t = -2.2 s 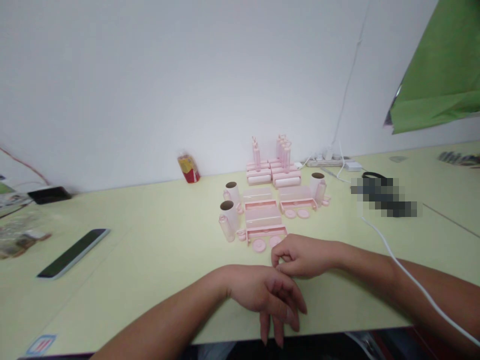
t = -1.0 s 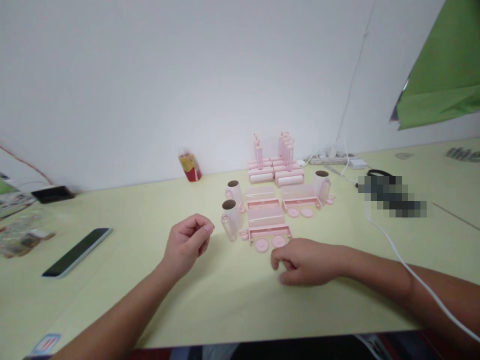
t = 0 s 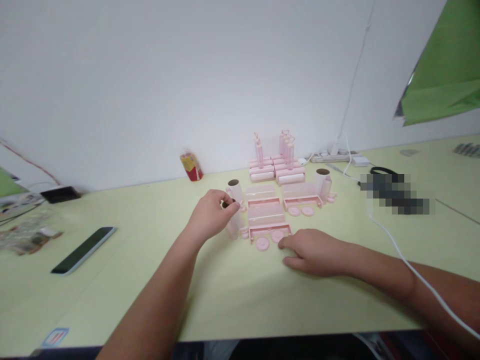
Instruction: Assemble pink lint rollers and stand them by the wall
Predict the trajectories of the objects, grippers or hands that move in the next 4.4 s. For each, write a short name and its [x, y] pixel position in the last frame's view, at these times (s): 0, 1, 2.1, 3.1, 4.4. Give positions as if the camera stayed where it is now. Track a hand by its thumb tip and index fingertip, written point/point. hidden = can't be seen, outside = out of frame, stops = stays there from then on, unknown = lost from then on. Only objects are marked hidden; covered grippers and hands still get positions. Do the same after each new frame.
white adhesive paper roll: [233, 215] [232, 193] [252, 283] [261, 273] [257, 255]
round pink roll end cap: [278, 236] [283, 263] [284, 250] [277, 237] [272, 228]
left hand: [238, 205]/[232, 210] [221, 192]/[219, 194] [276, 280]/[277, 247] [287, 275]/[279, 233] [269, 230]/[270, 221]
right hand: [286, 259]/[282, 252] [289, 271]/[293, 272] [290, 259]/[282, 256] [279, 249]/[286, 244] [289, 252]/[285, 237]

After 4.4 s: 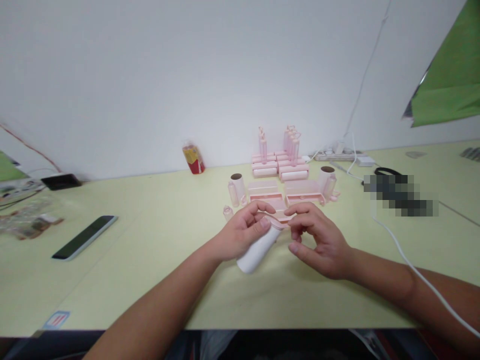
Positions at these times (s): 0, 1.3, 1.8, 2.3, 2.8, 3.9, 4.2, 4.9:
white adhesive paper roll: [259, 248] [254, 232] [260, 240] [266, 226] [260, 212] [272, 209] [271, 209] [268, 204]
round pink roll end cap: hidden hidden hidden [289, 257] [287, 234] [299, 211] [297, 211] [294, 203]
left hand: [272, 223]/[273, 215] [246, 200]/[237, 203] [253, 206]/[241, 213] [246, 198]/[241, 208] [239, 191]/[240, 199] [253, 197]/[248, 207] [253, 196]/[250, 205] [248, 193]/[247, 202]
right hand: [292, 246]/[288, 231] [281, 270]/[265, 252] [283, 272]/[272, 264] [289, 264]/[285, 262] [288, 247]/[296, 243] [299, 226]/[301, 228] [298, 227]/[299, 227] [305, 228]/[309, 212]

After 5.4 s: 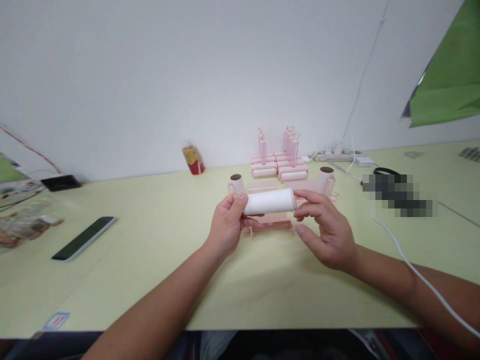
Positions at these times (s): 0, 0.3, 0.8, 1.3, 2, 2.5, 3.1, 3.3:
white adhesive paper roll: [269, 202] [270, 202] [271, 202] [276, 204] [276, 204] [276, 203] [284, 223] [289, 228]
left hand: [249, 194]/[248, 203] [249, 196]/[248, 205] [253, 198]/[252, 204] [259, 202]/[256, 211] [260, 202]/[254, 212] [260, 202]/[255, 212] [287, 238]/[274, 231] [288, 242]/[277, 238]
right hand: [300, 227]/[298, 218] [300, 226]/[298, 219] [300, 225]/[298, 218] [302, 225]/[299, 217] [301, 225]/[298, 217] [301, 224]/[298, 217] [284, 262]/[288, 199] [284, 260]/[287, 203]

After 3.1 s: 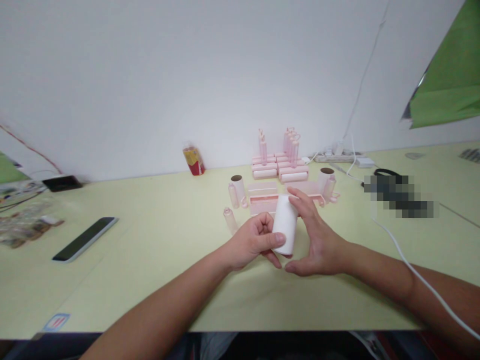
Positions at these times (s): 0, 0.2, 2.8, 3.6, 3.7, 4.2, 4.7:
white adhesive paper roll: [285, 224] [289, 229] [328, 261] [287, 223] [286, 221] [290, 225] [286, 249]
round pink roll end cap: [283, 254] [289, 259] [358, 305] [308, 210] [306, 208] [308, 213] [298, 223]
pink lint roller housing: hidden hidden [265, 206] [271, 204] [271, 205] [272, 209] [265, 245]
left hand: [287, 240]/[274, 232] [289, 244]/[278, 239] [266, 208]/[264, 221] [266, 210]/[274, 215] [267, 210]/[274, 211] [273, 219]/[279, 214] [271, 222]/[275, 218]
right hand: [284, 264]/[288, 201] [285, 261]/[287, 205] [344, 274]/[302, 217] [305, 202]/[271, 226] [302, 202]/[270, 227] [301, 204]/[272, 215] [289, 218]/[268, 249]

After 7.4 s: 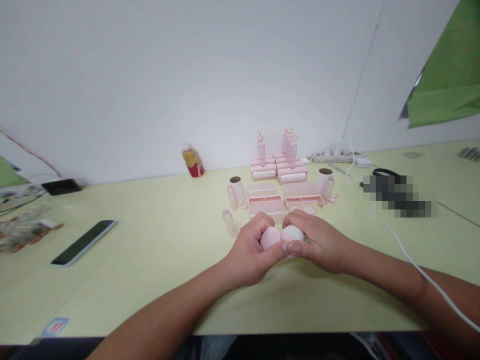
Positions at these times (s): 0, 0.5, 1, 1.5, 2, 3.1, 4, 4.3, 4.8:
white adhesive paper roll: [293, 236] [293, 236] [289, 230] [283, 226] [282, 228] [281, 233] [301, 202] [300, 202] [296, 211]
pink lint roller housing: [270, 238] [271, 242] [264, 230] [257, 224] [257, 226] [260, 229] [291, 209] [290, 211] [285, 219]
translucent pink roller handle: [229, 222] [229, 222] [229, 222] [229, 222] [229, 222] [229, 222] [228, 219] [227, 210] [271, 228]
left hand: [292, 245]/[271, 243] [292, 249]/[272, 246] [278, 232]/[270, 231] [278, 240]/[266, 219] [277, 235]/[271, 212] [276, 236]/[271, 217] [233, 226]/[230, 218] [235, 219]/[232, 216] [275, 237]/[275, 244]
right hand: [283, 245]/[289, 237] [288, 251]/[289, 236] [288, 240]/[288, 232] [279, 241]/[284, 230] [277, 242]/[283, 234] [277, 249]/[283, 243] [294, 207]/[291, 218] [293, 208]/[291, 222] [289, 217]/[286, 222]

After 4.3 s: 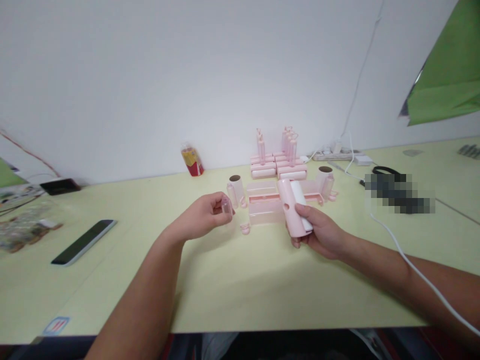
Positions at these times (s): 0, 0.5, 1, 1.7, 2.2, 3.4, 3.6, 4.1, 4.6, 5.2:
white adhesive paper roll: [300, 200] [296, 209] [295, 214] [293, 214] [294, 214] [293, 214] [293, 213] [291, 245] [320, 276] hidden
pink lint roller housing: [290, 209] [286, 217] [285, 220] [282, 221] [283, 222] [282, 221] [282, 220] [280, 242] [307, 274] [331, 279]
translucent pink roller handle: [227, 209] [271, 226] [269, 225] [267, 227] [267, 228] [266, 225] [265, 225] [260, 225] [279, 232] [281, 241]
small pink handle cap with loop: [245, 229] [245, 229] [245, 229] [245, 229] [245, 229] [245, 229] [245, 229] [245, 229] [245, 229] [264, 228]
left hand: [235, 218]/[232, 214] [275, 235]/[275, 242] [271, 231]/[266, 242] [271, 232]/[271, 240] [272, 233]/[271, 242] [273, 233]/[273, 224] [272, 231]/[274, 223] [259, 219]/[256, 220] [250, 206]/[251, 214] [267, 228]/[260, 238]
right hand: [293, 206]/[291, 220] [289, 215]/[286, 220] [287, 222]/[285, 221] [283, 223]/[283, 218] [283, 224]/[283, 219] [282, 222]/[282, 220] [282, 220]/[282, 217] [287, 218]/[290, 196] [284, 246]/[276, 233] [281, 252]/[283, 247]

